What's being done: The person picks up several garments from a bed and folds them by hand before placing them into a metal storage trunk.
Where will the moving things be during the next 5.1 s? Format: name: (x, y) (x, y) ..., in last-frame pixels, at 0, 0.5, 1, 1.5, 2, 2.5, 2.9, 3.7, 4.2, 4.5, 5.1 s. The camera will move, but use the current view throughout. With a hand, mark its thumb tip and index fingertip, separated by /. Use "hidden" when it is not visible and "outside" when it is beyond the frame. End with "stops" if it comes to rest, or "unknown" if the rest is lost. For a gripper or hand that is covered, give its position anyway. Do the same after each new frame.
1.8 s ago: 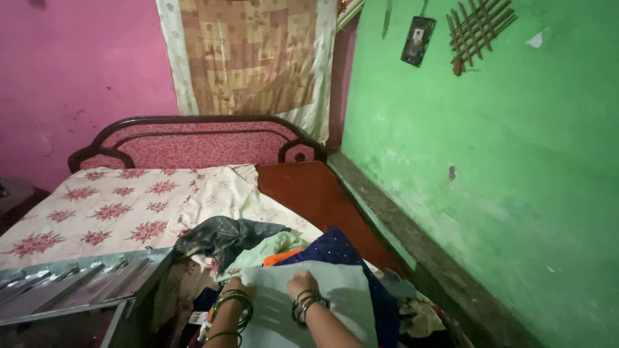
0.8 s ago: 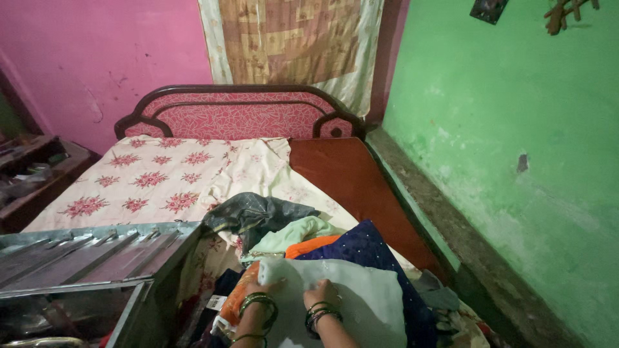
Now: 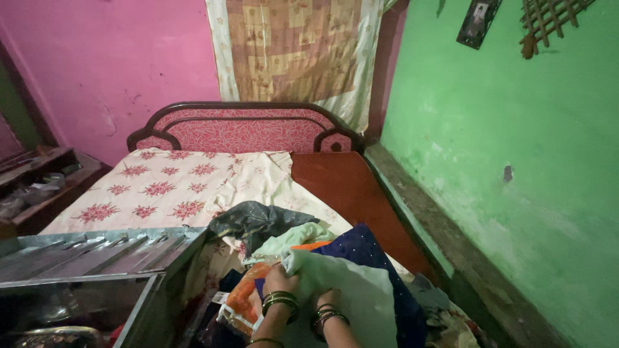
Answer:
pale mint-green folded cloth: (337, 304) (330, 303) (331, 299) (326, 298) (326, 302) (325, 292) (313, 278) (220, 259) (110, 279) (46, 303) outside
left hand: (296, 272)/(285, 270) (300, 276)/(290, 261) (292, 276)/(294, 265) (286, 273)/(286, 254) (282, 270)/(273, 258) (268, 260)/(259, 249) (247, 253)/(237, 238) (140, 262)/(126, 257) (18, 287)/outside outside outside
right hand: (316, 287)/(323, 287) (349, 258)/(358, 254) (348, 255)/(349, 263) (355, 283)/(355, 279) (364, 291)/(360, 283) (362, 258)/(363, 250) (340, 226)/(334, 221) (245, 195)/(242, 188) (139, 199)/(137, 192) (78, 217)/(72, 213) (29, 228)/(25, 225)

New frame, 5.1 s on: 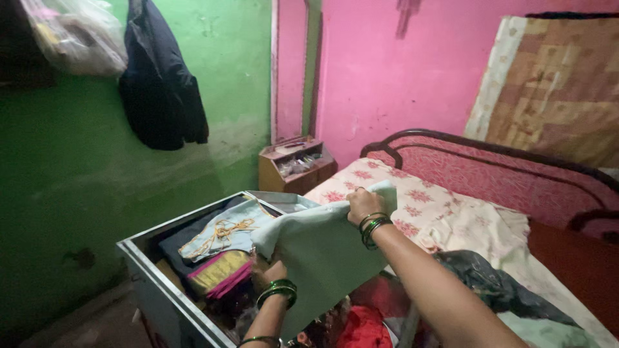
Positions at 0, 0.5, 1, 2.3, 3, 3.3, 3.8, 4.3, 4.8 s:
pale mint-green folded cloth: (321, 261) (286, 254) (251, 248) (229, 248) (227, 244) (232, 244) (233, 245) (232, 247) (233, 241)
left hand: (276, 243)/(263, 243) (241, 243)/(233, 240) (222, 247)/(215, 250) (190, 253)/(177, 267) (196, 245)/(170, 237) (202, 237)/(184, 228) (217, 232)/(205, 224) (227, 229)/(221, 218) (227, 231)/(221, 221)
right hand: (355, 208)/(351, 203) (317, 208)/(314, 203) (280, 209)/(281, 203) (236, 208)/(239, 210) (235, 208)/(236, 209) (234, 209)/(236, 210) (235, 214)/(234, 209) (231, 223)/(230, 208) (225, 222)/(227, 211)

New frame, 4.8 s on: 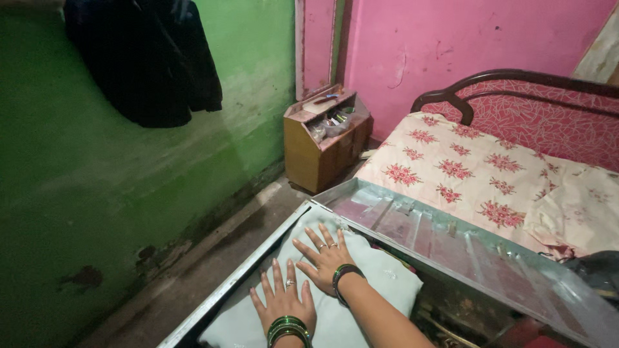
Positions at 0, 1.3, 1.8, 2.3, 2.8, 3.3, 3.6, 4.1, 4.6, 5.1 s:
pale mint-green folded cloth: (319, 300) (313, 293) (313, 287) (311, 299) (315, 294) (312, 292) (314, 289) (312, 301) (320, 303) (318, 313)
left hand: (305, 283)/(288, 260) (301, 285)/(283, 264) (307, 282)/(289, 258) (285, 276)/(263, 266) (244, 282)/(237, 295) (241, 288)/(240, 297) (243, 286)/(243, 298) (275, 275)/(258, 263) (296, 276)/(277, 256) (294, 277)/(276, 256)
right hand: (298, 265)/(294, 240) (294, 251)/(298, 229) (301, 250)/(304, 226) (299, 254)/(302, 229) (262, 272)/(262, 263) (257, 270)/(267, 262) (257, 269)/(267, 261) (282, 263)/(283, 237) (287, 260)/(286, 239) (294, 263)/(297, 233)

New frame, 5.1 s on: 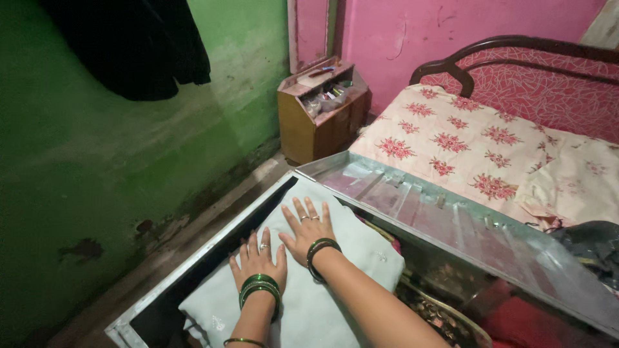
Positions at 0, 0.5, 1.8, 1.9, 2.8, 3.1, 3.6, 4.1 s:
pale mint-green folded cloth: (298, 280) (299, 290) (300, 299) (300, 295) (280, 302) (275, 311) stops
left hand: (281, 248)/(264, 228) (290, 244)/(271, 223) (308, 248)/(291, 228) (309, 249)/(291, 228) (344, 272)/(323, 246) (355, 291)/(338, 269) (433, 320)/(414, 285) outside/(518, 327)
right hand: (281, 234)/(284, 205) (293, 239)/(296, 211) (308, 248)/(309, 218) (308, 249)/(309, 219) (370, 275)/(386, 241) (410, 312)/(428, 275) outside/(504, 326) outside

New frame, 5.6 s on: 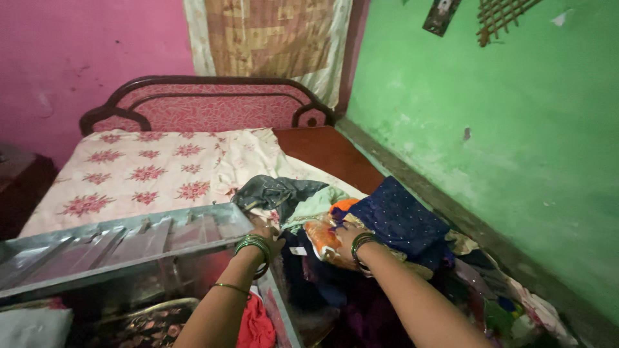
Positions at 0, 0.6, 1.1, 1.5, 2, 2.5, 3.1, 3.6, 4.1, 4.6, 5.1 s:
navy sequined saree with gold border: (399, 222) (390, 222) (378, 229) (373, 230) (367, 231) (368, 229) (373, 238) (359, 238) (356, 231) (371, 235) (370, 239)
left hand: (284, 242)/(276, 233) (318, 234)/(311, 226) (354, 231)/(343, 225) (378, 239)/(367, 234) (388, 254)/(377, 245) (384, 246)/(378, 238) (372, 210)/(368, 204) (350, 199)/(342, 190) (323, 210)/(316, 203) (404, 216)/(385, 192) (395, 198)/(385, 192)
right hand: (335, 251)/(337, 230) (364, 240)/(364, 223) (397, 232)/(396, 213) (411, 241)/(403, 226) (390, 245)/(385, 238) (405, 236)/(399, 231) (431, 227)/(430, 210) (418, 215)/(414, 205) (427, 180)/(420, 169) (413, 178)/(410, 170) (411, 185)/(408, 174)

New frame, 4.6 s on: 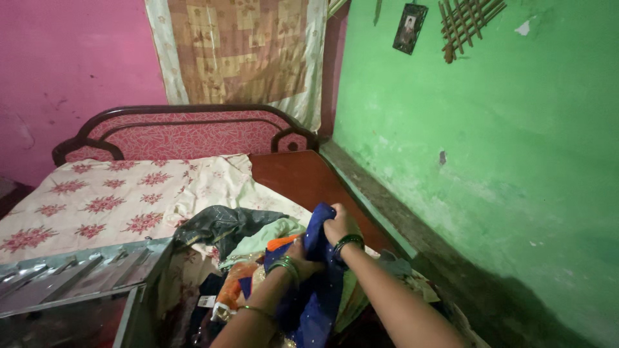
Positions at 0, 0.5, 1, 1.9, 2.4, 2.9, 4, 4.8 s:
navy sequined saree with gold border: (317, 278) (314, 284) (316, 277) (312, 259) (312, 257) (309, 253) (304, 241) (305, 243)
left hand: (319, 267)/(304, 235) (307, 245)/(300, 237) (291, 234)/(286, 226) (296, 245)/(281, 232) (284, 262)/(275, 257) (278, 260)/(266, 258) (280, 234)/(264, 229) (283, 228)/(286, 241)
right hand: (331, 220)/(332, 209) (326, 228)/(326, 214) (322, 243)/(329, 218) (317, 230)/(329, 233) (322, 226)/(323, 227) (284, 275)/(300, 246) (298, 236)/(305, 230) (303, 254)/(311, 236)

